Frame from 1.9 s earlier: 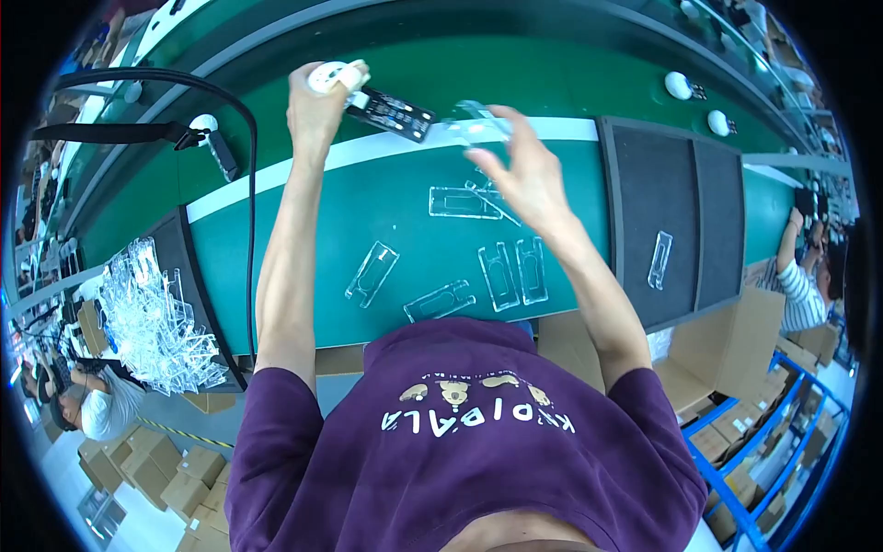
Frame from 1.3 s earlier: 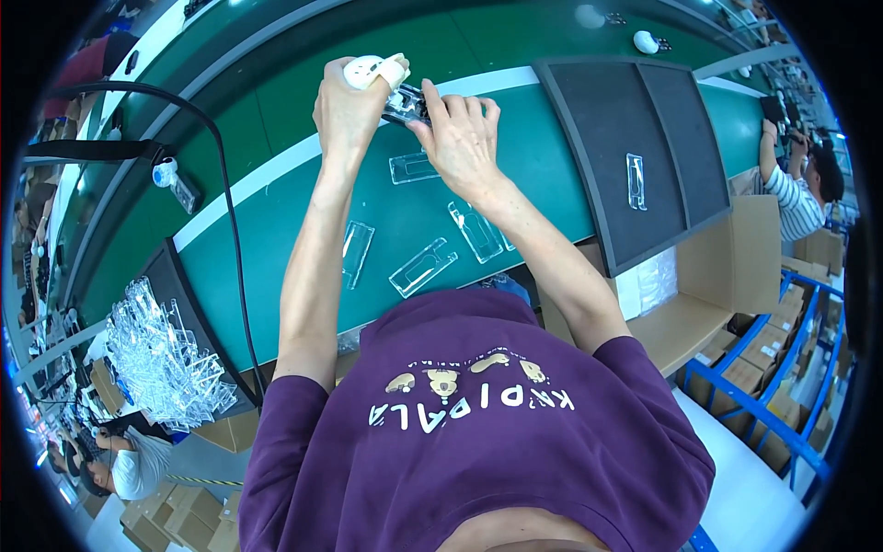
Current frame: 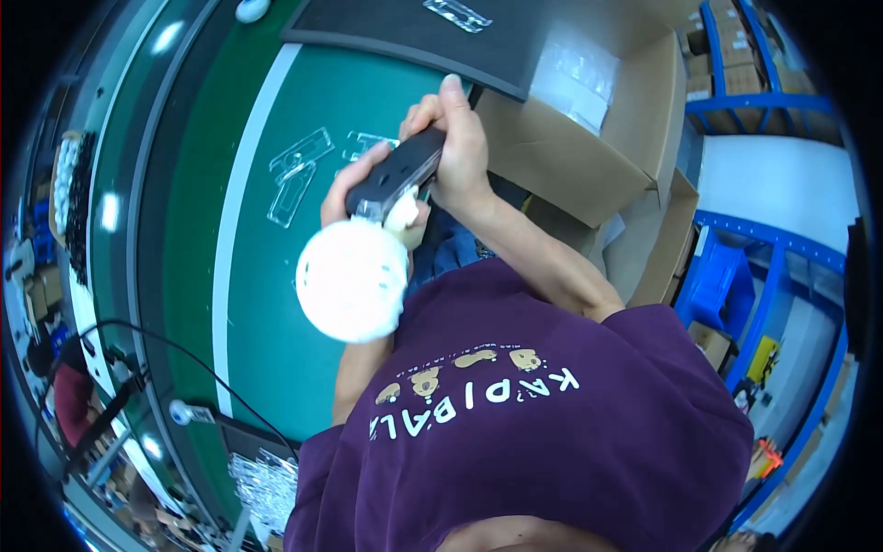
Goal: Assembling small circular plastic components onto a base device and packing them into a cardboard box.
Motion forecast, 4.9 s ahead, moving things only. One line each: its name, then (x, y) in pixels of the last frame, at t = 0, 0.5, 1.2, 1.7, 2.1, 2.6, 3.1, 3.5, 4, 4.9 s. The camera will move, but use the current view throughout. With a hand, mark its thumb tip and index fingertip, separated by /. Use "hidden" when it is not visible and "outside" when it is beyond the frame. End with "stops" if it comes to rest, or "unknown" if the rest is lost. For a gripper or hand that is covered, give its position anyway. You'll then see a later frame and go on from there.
white and black handheld fan: (375, 221) (186, 186) (175, 435) stops
white and black handheld fan: outside outside outside outside outside outside outside outside outside (197, 222)
bundle of bagged clear covers: hidden (566, 60) (566, 60) (566, 60) (558, 60) (560, 55) (584, 33) (320, 161) (286, 284) (303, 277)
clear plastic cover: hidden hidden hidden hidden hidden hidden hidden hidden (288, 168) (313, 207)
left hand: (427, 209)/(359, 159) (176, 177)/(176, 183) (545, 91)/(547, 74) (498, 114)/(485, 105) (521, 43)/(500, 37) (566, 60)/(537, 51) (597, 39)/(558, 25) (332, 174)/(290, 146) (290, 306)/(284, 254) (202, 234)/(194, 254)
right hand: (452, 82)/(411, 130) (590, 101)/(584, 107) (571, 101)/(568, 94) (545, 103)/(547, 99) (582, 78)/(598, 87) (564, 66)/(566, 67) (596, 66)/(584, 58) (354, 194)/(339, 204) (309, 333)/(324, 345) (339, 159)/(305, 179)

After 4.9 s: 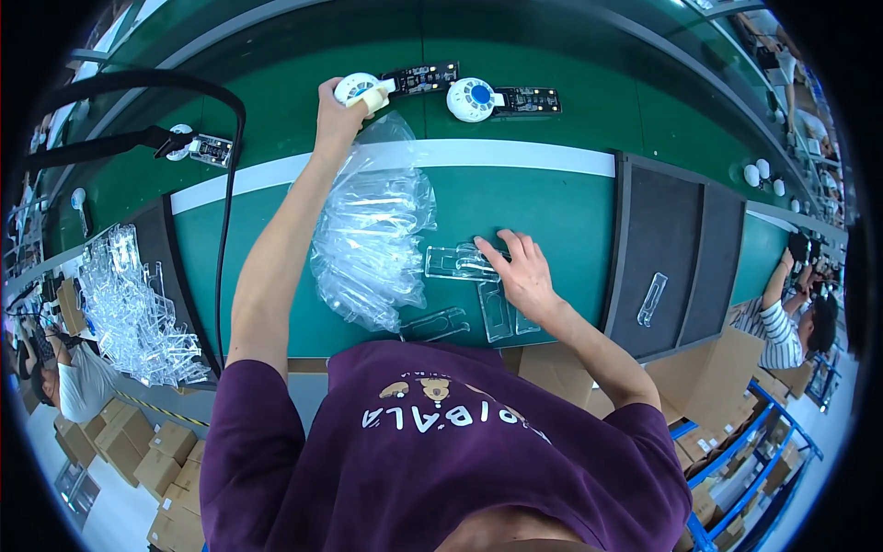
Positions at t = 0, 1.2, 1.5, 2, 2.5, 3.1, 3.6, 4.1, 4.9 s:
white and black handheld fan: (393, 86) (325, 154) (301, 139) (246, 248) (238, 140) (213, 124) stops
white and black handheld fan: (499, 99) (499, 99) (499, 99) (499, 99) (414, 116) (382, 113) (342, 89) (346, 101) (376, 149)
clear plastic cover: (462, 262) (343, 167) (321, 158) (292, 252) (277, 146) (224, 139) stops
clear plastic cover: (406, 333) (406, 333) (406, 333) (406, 333) (406, 333) (533, 209) (502, 266) (494, 260) (382, 278)
left hand: (379, 96)/(346, 83) (307, 117)/(313, 110) (280, 120)/(294, 100) (277, 189)/(276, 156) (250, 96)/(255, 94) (433, 154)/(413, 109) (262, 62)/(335, 55) (287, 84)/(355, 58) (305, 101)/(388, 87)
right hand: (513, 263)/(487, 237) (370, 168)/(374, 113) (362, 161)/(362, 98) (387, 121)/(363, 121) (414, 168)/(418, 169) (532, 212)/(549, 177) (515, 237)/(484, 239) (514, 238)/(503, 235) (417, 210)/(435, 155)

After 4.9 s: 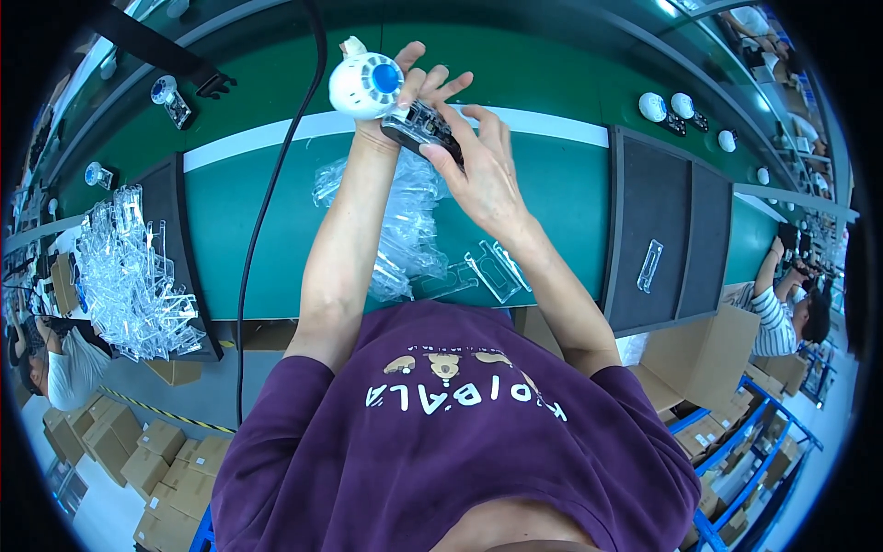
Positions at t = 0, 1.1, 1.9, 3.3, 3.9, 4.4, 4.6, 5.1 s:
white and black handheld fan: (393, 108) (422, 120) hidden (218, 104) stops
clear plastic cover: (432, 127) (499, 124) hidden hidden hidden hidden hidden hidden
empty clear plastic bags: hidden hidden hidden (274, 203) (216, 202) (229, 206) (268, 246) (304, 254)
left hand: (340, 52)/(420, 37) (472, 115)/(461, 88) (333, 186)/(305, 166) (246, 204)/(244, 192) (198, 217)/(196, 205) (208, 218)/(208, 205) (234, 241)/(236, 233) (344, 251)/(352, 237)
right hand: (436, 146)/(454, 98) (516, 91)/(477, 104) (384, 158)/(401, 123) (390, 150)/(388, 140) (337, 151)/(314, 136) (362, 203)/(350, 204) (374, 183)/(363, 183) (376, 203)/(359, 203)

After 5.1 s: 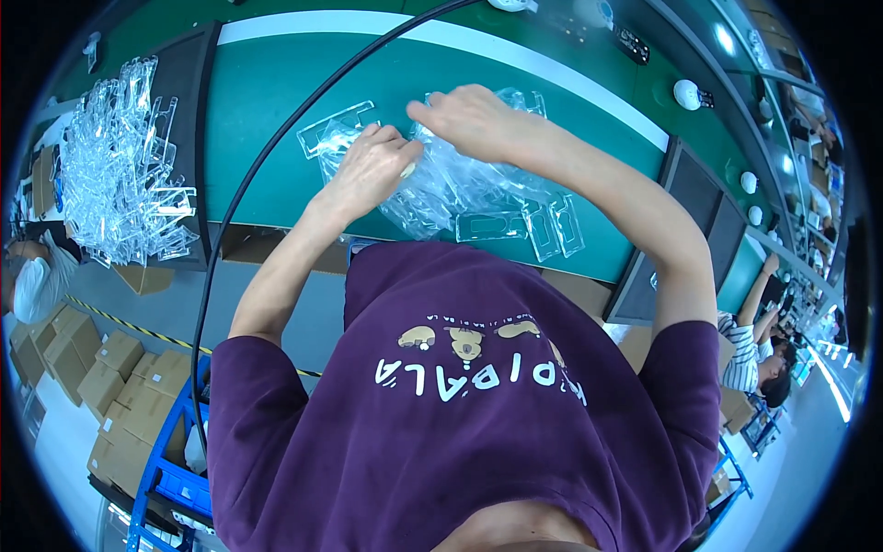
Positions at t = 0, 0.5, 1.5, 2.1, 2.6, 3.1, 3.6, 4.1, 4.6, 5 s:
white and black handheld fan: outside outside outside outside outside outside outside (257, 10) (266, 53) (266, 53)
white and black handheld fan: (614, 28) (614, 28) (614, 28) (614, 28) (614, 28) (614, 28) (614, 28) (614, 28) outside outside
clear plastic cover: hidden hidden hidden hidden (375, 113) (375, 113) (375, 113) (385, 65) outside outside
empty clear plastic bags: (352, 159) (391, 153) (429, 224) (364, 214) (362, 214) hidden hidden hidden hidden hidden
left hand: (399, 167)/(414, 154) (368, 133)/(374, 112) (390, 190)/(389, 169) (315, 206)/(316, 187) (325, 233)/(324, 211) (288, 231)/(286, 220) outside (242, 5)/(228, 10) outside outside
right hand: (457, 125)/(438, 119) (456, 113)/(453, 109) (415, 153)/(401, 139) (362, 66)/(362, 61) (368, 152)/(358, 139) (333, 91)/(359, 88) (411, 87)/(432, 67) (388, 83)/(399, 45) (416, 11)/outside (466, 8)/outside

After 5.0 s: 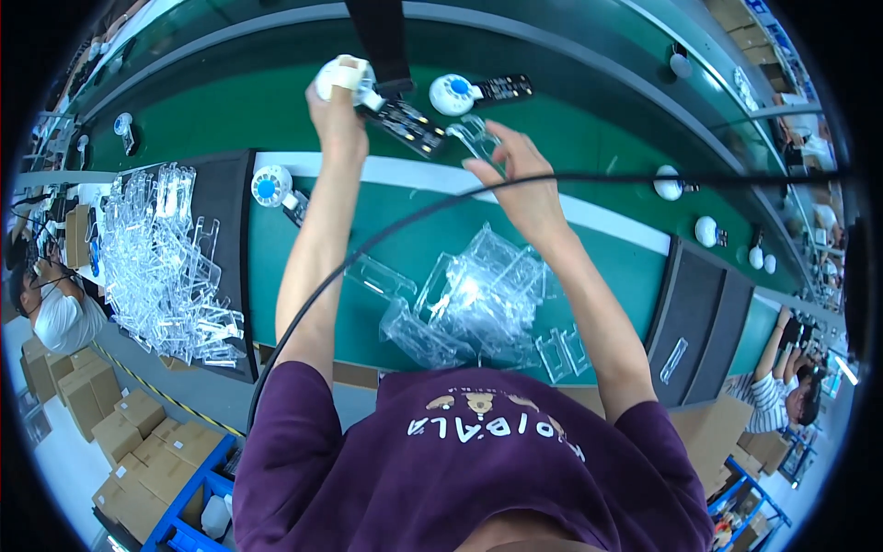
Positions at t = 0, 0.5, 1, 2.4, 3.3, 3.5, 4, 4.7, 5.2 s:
white and black handheld fan: (378, 105) (496, 170) (518, 219) (510, 164) stops
white and black handheld fan: (476, 92) (476, 92) (476, 92) (487, 204) (586, 241) (565, 250) (579, 240) (542, 174) (501, 115)
white and black handheld fan: (673, 182) (673, 182) (673, 182) (673, 182) (673, 182) (673, 182) (673, 182) (467, 89) (532, 220)
clear plastic cover: (473, 138) (515, 202) (561, 237) (523, 166) (523, 166) (523, 166) (523, 166) hidden hidden
clear plastic cover: hidden hidden hidden (589, 253) (578, 249) (572, 260) (594, 241) hidden hidden
clear plastic cover: hidden hidden hidden hidden hidden hidden hidden (581, 341) (610, 320)
left hand: (351, 67)/(331, 71) (478, 115)/(451, 101) (536, 196)/(523, 164) (460, 141)/(439, 120) (557, 182)/(525, 149) (548, 207)/(550, 185) (588, 235)/(569, 189) (454, 72)/(414, 62) (502, 143)/(510, 142)
right hand: (474, 166)/(491, 129) (499, 215)/(527, 167) (586, 193)/(557, 184) (587, 252)/(588, 240) (547, 257)/(585, 220) (545, 257)/(575, 213) (603, 199)/(571, 203) (606, 274)/(609, 275) (608, 309)/(618, 285)

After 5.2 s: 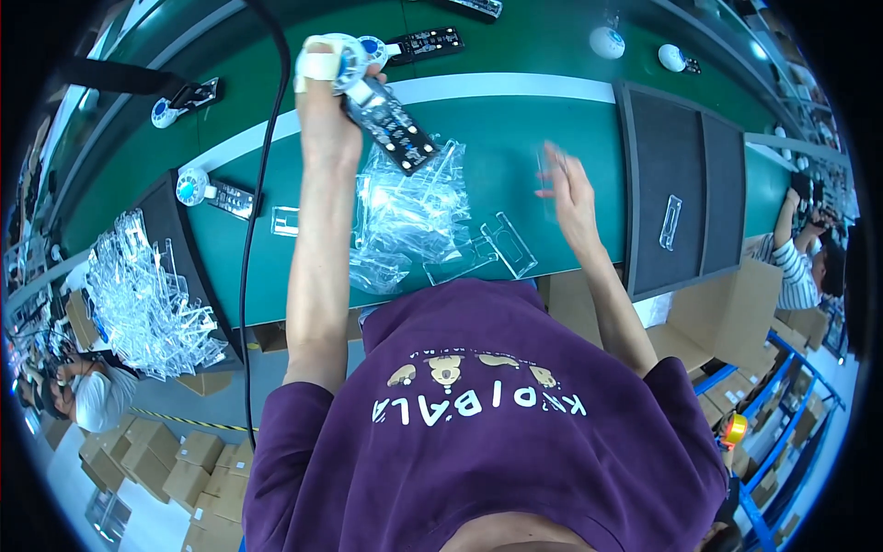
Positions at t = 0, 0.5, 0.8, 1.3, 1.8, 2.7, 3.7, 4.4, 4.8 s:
white and black handheld fan: (366, 97) (355, 90) (336, 105) (250, 79) (147, 126) stops
white and black handheld fan: (407, 48) (407, 48) (407, 48) (323, 58) (292, 89) (378, 74) (353, 102) (233, 63) (233, 63)
white and black handheld fan: (607, 39) (607, 39) (607, 39) (607, 39) (607, 39) (607, 39) (607, 39) (341, 38) (313, 53)
clear plastic cover: (548, 179) (387, 107) (400, 114) (303, 82) hidden hidden hidden hidden hidden
clear plastic cover: hidden hidden hidden hidden (433, 140) (399, 89) (410, 98) hidden hidden
clear plastic cover: (509, 244) (509, 244) (509, 244) (509, 244) (509, 244) (509, 244) (509, 244) (528, 232) (515, 110)
left hand: (316, 51)/(343, 47) (349, 63)/(340, 64) (350, 74)/(367, 60) (260, 64)/(254, 55) (237, 101)/(217, 118) (357, 42)/(337, 48) (381, 73)/(368, 59) (353, 39)/(326, 55) (301, 16)/(270, 24)
right hand: (550, 172)/(552, 143) (400, 115)/(411, 66) (404, 116)/(407, 66) (353, 41)/(358, 66) (428, 151)/(444, 132) (396, 105)/(412, 57) (431, 60)/(415, 89) (520, 225)/(526, 203) (511, 123)/(512, 107)

